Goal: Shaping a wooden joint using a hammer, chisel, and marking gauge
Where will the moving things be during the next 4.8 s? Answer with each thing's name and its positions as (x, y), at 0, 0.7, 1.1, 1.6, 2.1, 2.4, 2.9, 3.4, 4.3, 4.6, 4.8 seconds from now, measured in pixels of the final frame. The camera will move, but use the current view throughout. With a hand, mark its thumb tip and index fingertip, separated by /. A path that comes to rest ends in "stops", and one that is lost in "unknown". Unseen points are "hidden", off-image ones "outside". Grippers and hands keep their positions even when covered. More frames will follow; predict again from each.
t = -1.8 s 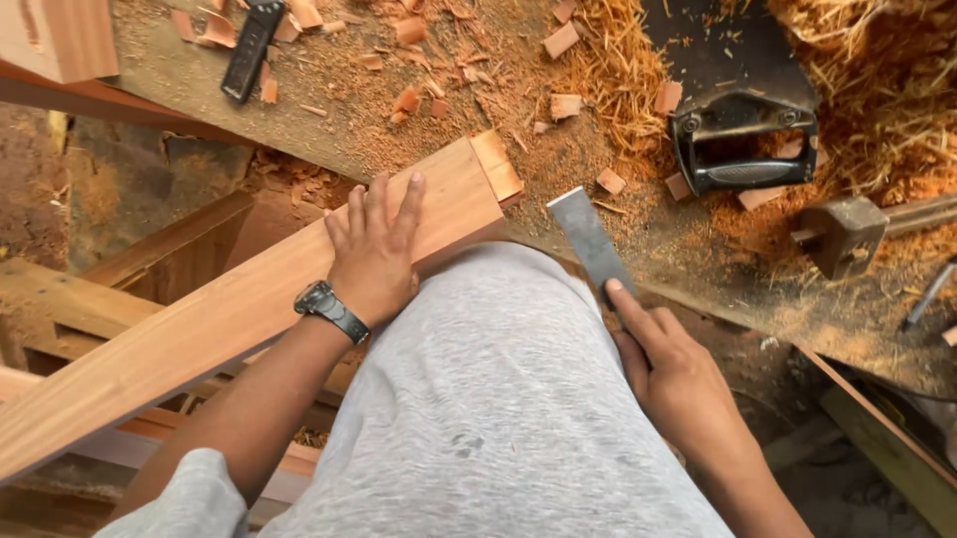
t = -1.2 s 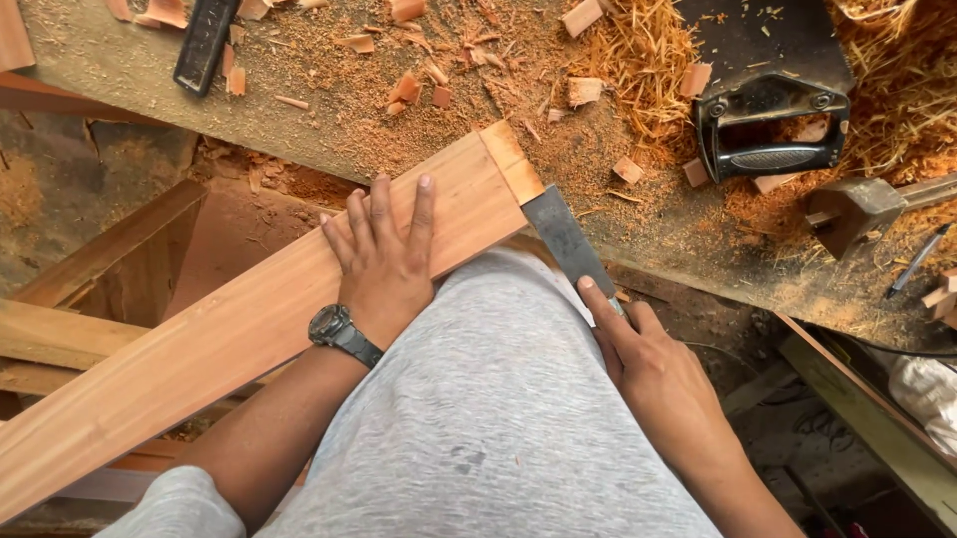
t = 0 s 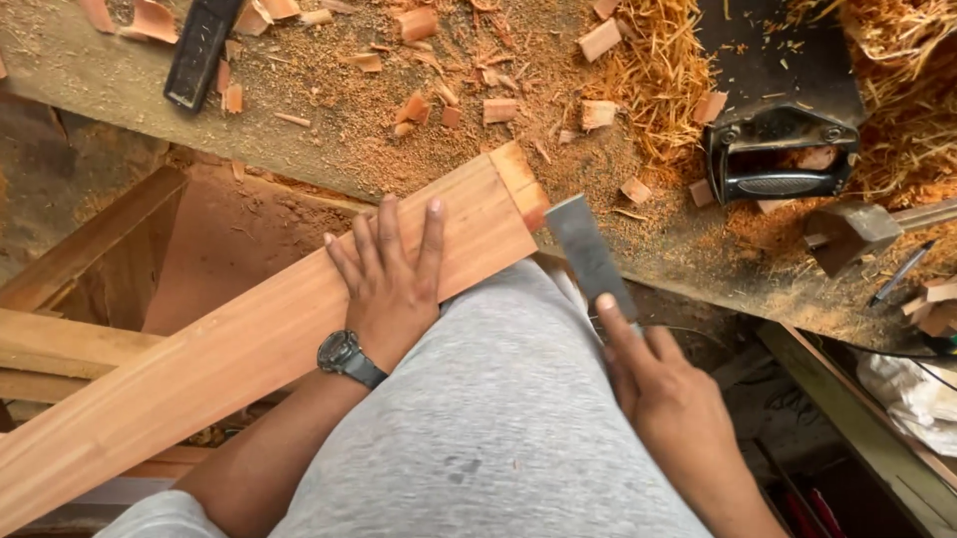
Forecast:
wide steel chisel: (606, 288) (586, 289) (584, 291) (581, 282) (562, 249) (641, 277) (587, 299) (583, 288) (580, 292) (579, 282) (579, 281)
right hand: (609, 362)/(607, 298) (610, 368)/(582, 299) (601, 363)/(582, 299) (583, 341)/(574, 283) (576, 307)/(559, 248) (628, 349)/(625, 282) (605, 371)/(584, 303) (585, 351)/(580, 293) stops

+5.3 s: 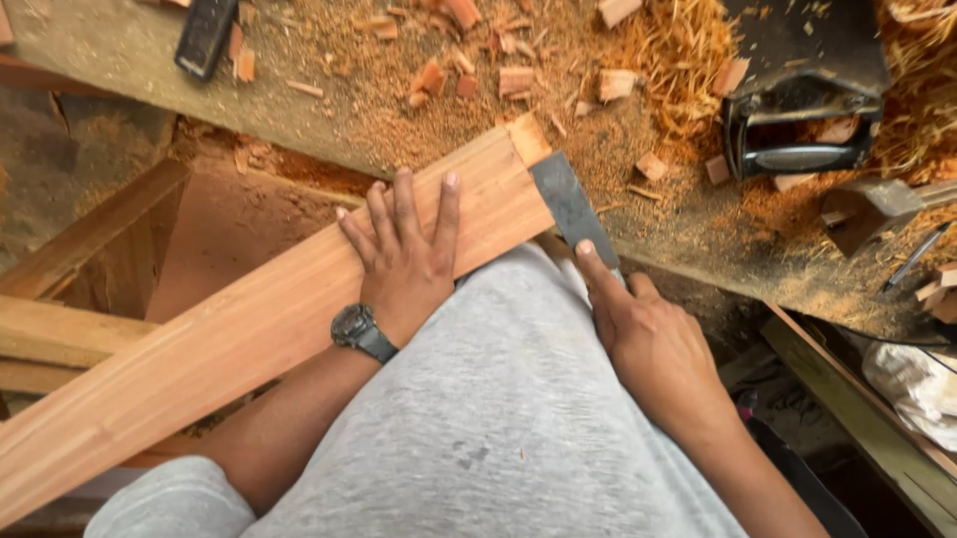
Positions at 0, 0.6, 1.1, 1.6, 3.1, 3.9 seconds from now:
long wooden board with tenon: (278, 314) (277, 315) (266, 321) (272, 323) (265, 331) (261, 341)
wide steel chisel: (588, 241) (585, 230) (561, 198) (576, 224) (566, 213) (680, 201)
right hand: (590, 306)/(582, 248) (586, 292)/(577, 235) (573, 266)/(556, 205) (579, 283)/(568, 226) (573, 260)/(551, 211) (660, 254)/(687, 226)

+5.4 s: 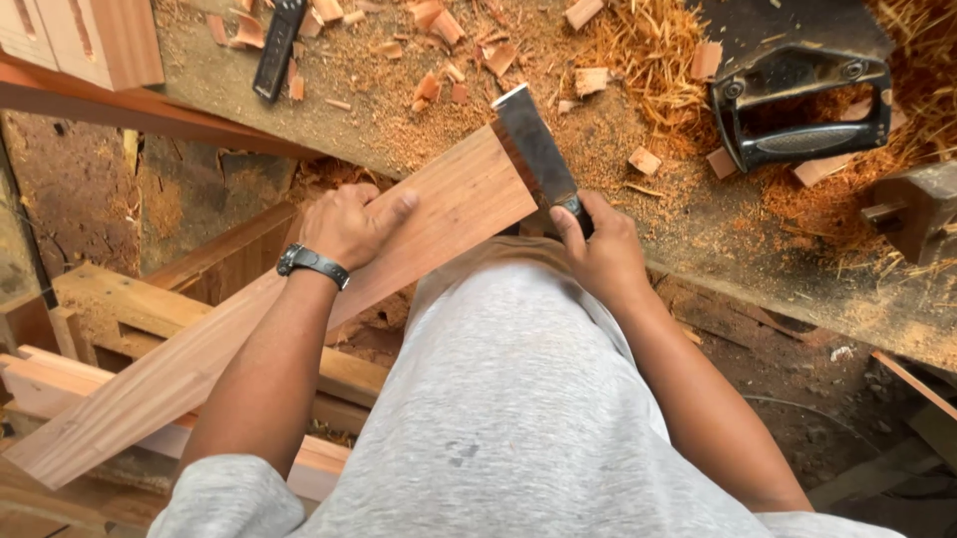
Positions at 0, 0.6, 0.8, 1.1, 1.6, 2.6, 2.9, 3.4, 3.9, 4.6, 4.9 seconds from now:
long wooden board with tenon: (284, 306) (277, 296) (283, 297) (285, 296) (275, 325) (295, 281) (298, 274) (302, 273) (281, 279) (248, 257) (232, 236)
wide steel chisel: (552, 176) (672, 188) (664, 193) (665, 199) (675, 193) (543, 71) (597, 48) (587, 105) (625, 162) (624, 192) (606, 216)
left hand: (415, 200)/(376, 228) (384, 269)/(342, 255) (371, 287)/(324, 276) (355, 291)/(302, 285) (396, 244)/(362, 233) (388, 234)/(361, 232) (383, 236)/(362, 230) (372, 237)/(362, 224) (380, 225)/(327, 228) (381, 212)/(353, 118) (341, 215)/(338, 97)
right hand: (556, 220)/(569, 203) (657, 222)/(665, 215) (653, 228)/(661, 220) (653, 228)/(659, 223) (663, 221)/(663, 219) (485, 119)/(520, 92) (541, 91)/(561, 86) (590, 144)/(592, 128) (619, 188)/(641, 157) (616, 224)/(633, 147) (613, 256)/(611, 221)

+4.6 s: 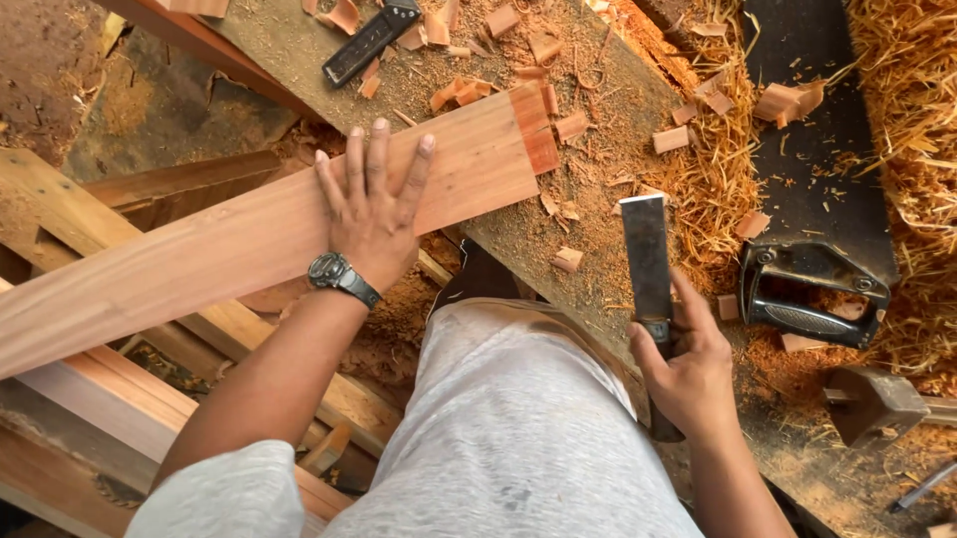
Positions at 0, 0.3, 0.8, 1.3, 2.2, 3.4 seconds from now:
long wooden board with tenon: (262, 236) (258, 213) (258, 216) (277, 228) (292, 214) (282, 216)
wide steel chisel: (652, 306) (621, 316) (636, 331) (593, 275) (581, 259) (568, 217)
left hand: (409, 232)/(426, 141) (377, 229)/(421, 117) (378, 227)/(421, 110) (406, 252)/(439, 161) (398, 251)/(439, 159) (408, 255)/(440, 159)
right hand: (635, 333)/(673, 270) (618, 356)/(623, 320) (628, 361)/(635, 302) (582, 326)/(594, 263) (565, 300)/(577, 248) (559, 267)/(567, 214)

